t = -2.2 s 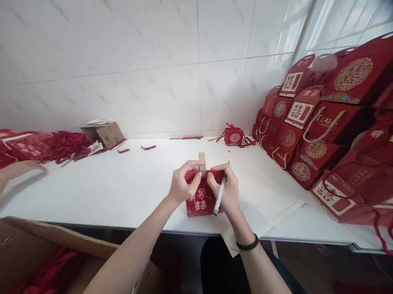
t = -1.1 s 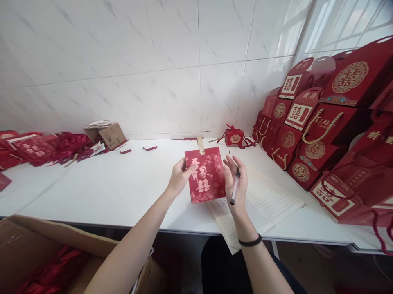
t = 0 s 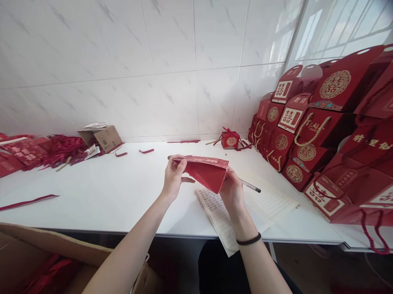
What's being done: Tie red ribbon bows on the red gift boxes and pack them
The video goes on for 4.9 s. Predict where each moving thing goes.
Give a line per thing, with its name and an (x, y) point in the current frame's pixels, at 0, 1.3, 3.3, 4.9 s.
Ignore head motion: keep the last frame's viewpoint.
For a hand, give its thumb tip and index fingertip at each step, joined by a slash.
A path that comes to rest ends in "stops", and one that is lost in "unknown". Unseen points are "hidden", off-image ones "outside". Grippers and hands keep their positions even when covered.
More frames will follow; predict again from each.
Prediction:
red floral gift box with gold handle: (204, 171) (192, 172) (199, 182) outside
clear pen with black grip: (244, 183) (246, 190) (233, 181) (204, 200)
left hand: (186, 159)/(184, 159) (178, 161)/(184, 163) unknown
right hand: (225, 169)/(222, 168) (222, 178)/(225, 179) (213, 170)/(211, 177) (196, 193)/(198, 192)

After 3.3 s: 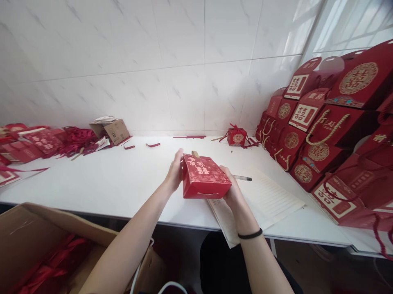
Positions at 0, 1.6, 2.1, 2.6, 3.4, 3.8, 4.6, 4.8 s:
red floral gift box with gold handle: (204, 176) outside hidden hidden hidden hidden hidden hidden
clear pen with black grip: (238, 177) (208, 195) (203, 193) (202, 191) (210, 172) (240, 146) (235, 135) (234, 132)
right hand: (219, 166)/(216, 172) (201, 187)/(202, 186) (202, 187)/(199, 184) (202, 186)/(199, 181) (208, 170)/(207, 167) (234, 146)/(238, 141) (230, 137)/(242, 132) (226, 133)/(238, 127)

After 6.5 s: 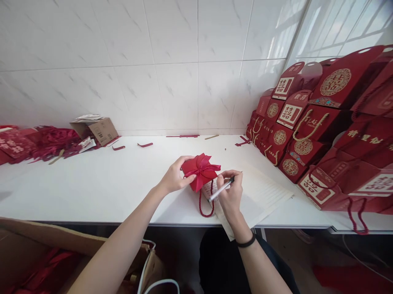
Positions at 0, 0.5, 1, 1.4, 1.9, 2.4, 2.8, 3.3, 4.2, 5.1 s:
clear pen with black grip: (222, 189) (201, 210) (197, 214) (197, 215) (194, 221) (224, 184) (222, 183) (220, 191) (228, 191) (192, 220)
left hand: (195, 175)/(195, 159) (194, 172)/(196, 159) (196, 175)/(194, 174) (194, 173)/(194, 175) (194, 174)/(194, 175) (198, 179)/(196, 178) (197, 173)/(196, 175) stops
right hand: (220, 176)/(223, 174) (199, 186)/(200, 192) (194, 189)/(195, 196) (193, 190)/(196, 199) (188, 196)/(192, 205) (217, 165)/(220, 170) (210, 170)/(215, 170) (210, 177)/(216, 180) (215, 181)/(221, 181) (186, 195)/(193, 197)

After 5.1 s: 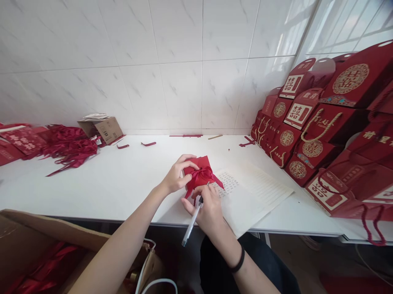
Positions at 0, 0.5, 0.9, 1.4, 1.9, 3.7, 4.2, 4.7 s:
clear pen with black grip: (193, 220) (205, 215) (205, 214) (205, 215) (205, 214) (214, 209) (259, 214) (358, 224)
left hand: (189, 175)/(198, 172) (194, 175)/(195, 168) (192, 167)/(192, 170) (193, 167)/(194, 167) (193, 175)/(192, 171) (198, 175)/(193, 176) (196, 174)/(194, 175) (193, 168)/(192, 172)
right hand: (187, 195)/(194, 198) (205, 194)/(203, 194) (205, 196)/(204, 195) (205, 197)/(204, 195) (205, 196)/(203, 195) (202, 198)/(205, 197) unknown

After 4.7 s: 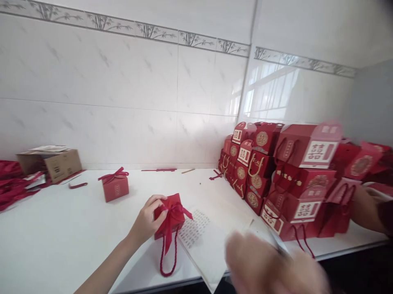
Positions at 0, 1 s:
clear pen with black grip: (279, 245) (229, 218)
right hand: (217, 235)/(210, 235) (293, 144)/(331, 131)

